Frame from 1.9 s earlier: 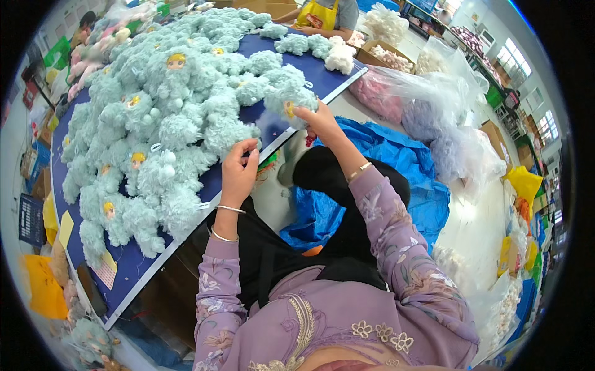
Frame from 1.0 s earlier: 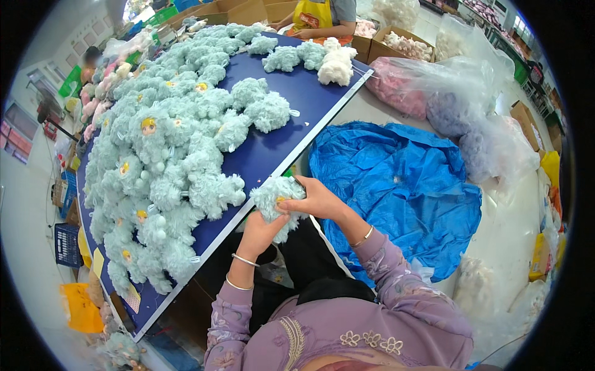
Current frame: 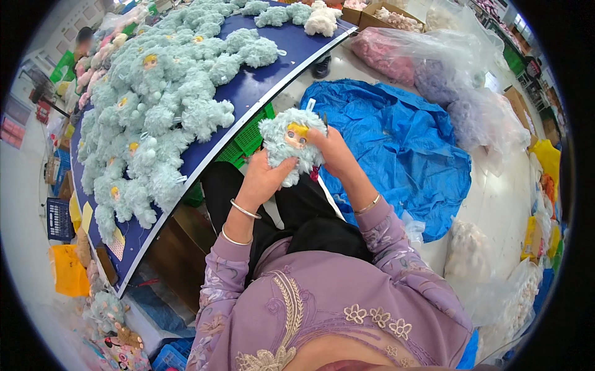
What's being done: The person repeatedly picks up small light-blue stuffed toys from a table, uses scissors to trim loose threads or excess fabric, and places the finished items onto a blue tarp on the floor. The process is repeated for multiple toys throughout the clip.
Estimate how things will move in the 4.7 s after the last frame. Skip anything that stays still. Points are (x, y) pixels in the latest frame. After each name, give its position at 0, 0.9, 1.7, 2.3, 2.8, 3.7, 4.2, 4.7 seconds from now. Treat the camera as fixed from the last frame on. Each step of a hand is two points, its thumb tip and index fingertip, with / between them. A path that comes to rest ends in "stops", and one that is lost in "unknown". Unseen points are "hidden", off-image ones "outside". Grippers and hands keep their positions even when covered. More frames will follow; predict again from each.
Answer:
light-blue plush doll: (293, 141) (276, 159) (277, 161) (295, 174) (404, 158) (428, 181) stops
small scissors with pink cord: (324, 122) (323, 56) (308, 74) hidden hidden hidden (308, 166) (313, 160)
left hand: (296, 162)/(295, 154) (284, 172)/(284, 169) (282, 169)/(283, 170) (307, 197)/(308, 176) (307, 196)/(311, 194) unknown
right hand: (305, 132)/(297, 125) (311, 63)/(317, 52) (297, 80)/(299, 81) (300, 180)/(302, 161) (408, 141)/(421, 132) (288, 176)/(288, 179) (298, 169)/(297, 176) (297, 165)/(297, 171)

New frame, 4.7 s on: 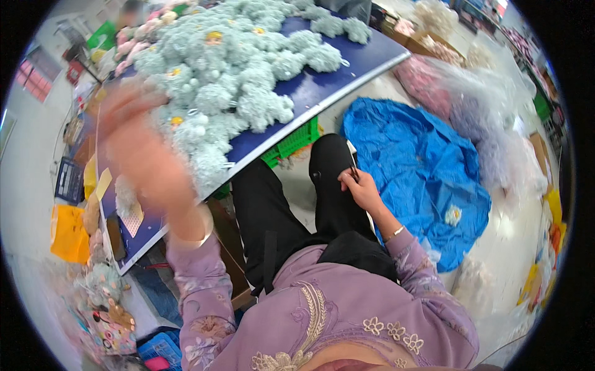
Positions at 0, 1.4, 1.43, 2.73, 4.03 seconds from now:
light-blue plush doll: hidden (330, 137) (331, 137) (311, 151) (438, 120)
small scissors with pink cord: (354, 173) (347, 134) (348, 135) (335, 169) (377, 159)
left hand: (179, 180)/(144, 114) (313, 155)/(322, 119) (315, 156)/(320, 117) (317, 165)/(322, 156) (214, 176)/(196, 158)
right hand: (339, 176)/(337, 182) (328, 145)/(321, 137) (329, 146)/(321, 137) (329, 175)/(331, 162) (363, 162)/(364, 160)

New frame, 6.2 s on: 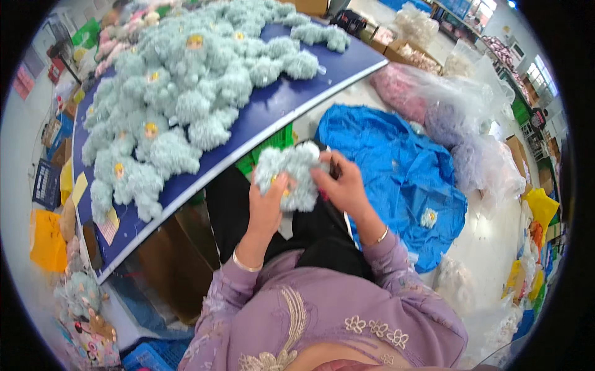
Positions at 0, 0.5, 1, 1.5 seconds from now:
light-blue plush doll: (290, 174) (304, 176) (396, 154) (421, 144)
light-blue plush doll: (212, 130) (212, 130) (215, 127) (225, 130)
small scissors with pink cord: (334, 168) (347, 155) (407, 164) (381, 180)
left hand: (281, 178)/(280, 164) (283, 162)/(289, 151) (218, 129)/(210, 116) (226, 149)/(220, 122)
right hand: (314, 173)/(316, 164) (328, 157)/(323, 155) (396, 159)/(397, 159) (372, 178)/(370, 184)

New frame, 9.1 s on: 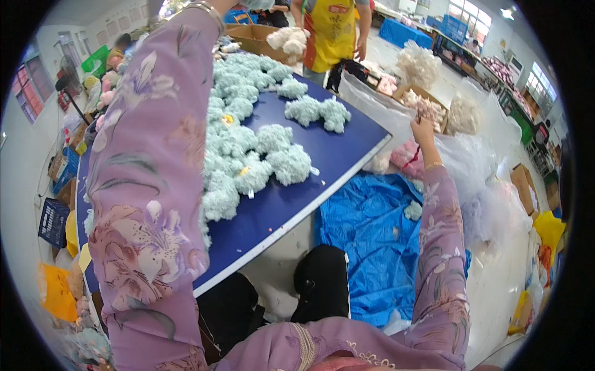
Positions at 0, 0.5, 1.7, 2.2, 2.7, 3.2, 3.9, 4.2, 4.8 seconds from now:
light-blue plush doll: (262, 108) (258, 171) (300, 265) (284, 276) (280, 279) (377, 246) (405, 254) stops
light-blue plush doll: (187, 231) (187, 231) (187, 231) (187, 231) (187, 231) (187, 231) (186, 218) (180, 254) (266, 283)
small scissors with pink cord: (418, 118) (410, 116) hidden hidden hidden hidden hidden hidden (303, 277)
clear plastic bag of cream plush toys: (381, 121) (375, 129) (394, 191) (394, 191) (394, 191) hidden hidden hidden hidden
left hand: outside (259, 202)/(260, 182) (283, 328)/(285, 312) (284, 329)/(286, 311) (286, 337)/(288, 320) (246, 290)/(245, 282) (186, 227)/(174, 205) (187, 257)/(188, 242) (258, 276)/(259, 261)
right hand: (411, 118)/(412, 122) (405, 118)/(407, 121) (280, 323)/(279, 306) (281, 331)/(281, 311) (289, 341)/(284, 321) (377, 293)/(390, 275) (280, 302)/(283, 297) (283, 291)/(282, 290) (279, 290)/(284, 266)

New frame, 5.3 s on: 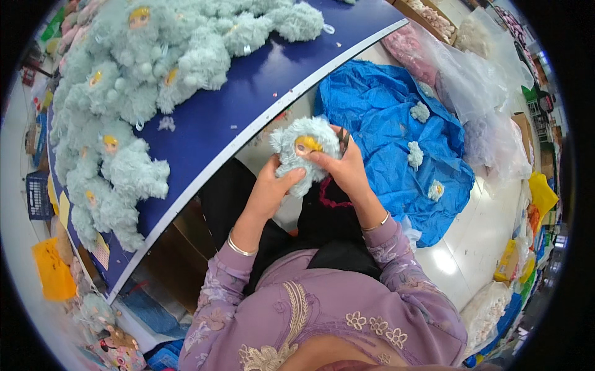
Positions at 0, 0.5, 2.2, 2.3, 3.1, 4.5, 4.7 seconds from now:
light-blue plush doll: (304, 151) (293, 161) (393, 191) (393, 191) (393, 191) (393, 191) hidden
light-blue plush doll: (137, 173) (137, 173) (151, 145) (157, 141) (234, 137) (407, 150) (401, 175)
light-blue plush doll: (118, 219) (118, 219) (118, 219) (118, 219) (118, 219) (116, 214) (127, 203)
small scissors with pink cord: (343, 141) (336, 143) hidden hidden (311, 153) (428, 142) (342, 166)
left hand: (301, 170)/(300, 154) (299, 180)/(300, 164) (172, 168)/(159, 156) (177, 169)/(166, 159) (236, 147)/(206, 123) (115, 211)/(97, 206) (141, 202)/(113, 194)
right hand: (314, 153)/(320, 131) (317, 148)/(313, 141) (323, 194)/(322, 184) (318, 197)/(316, 188) (296, 161)/(289, 152) (401, 141)/(405, 131) (324, 177)/(324, 167)

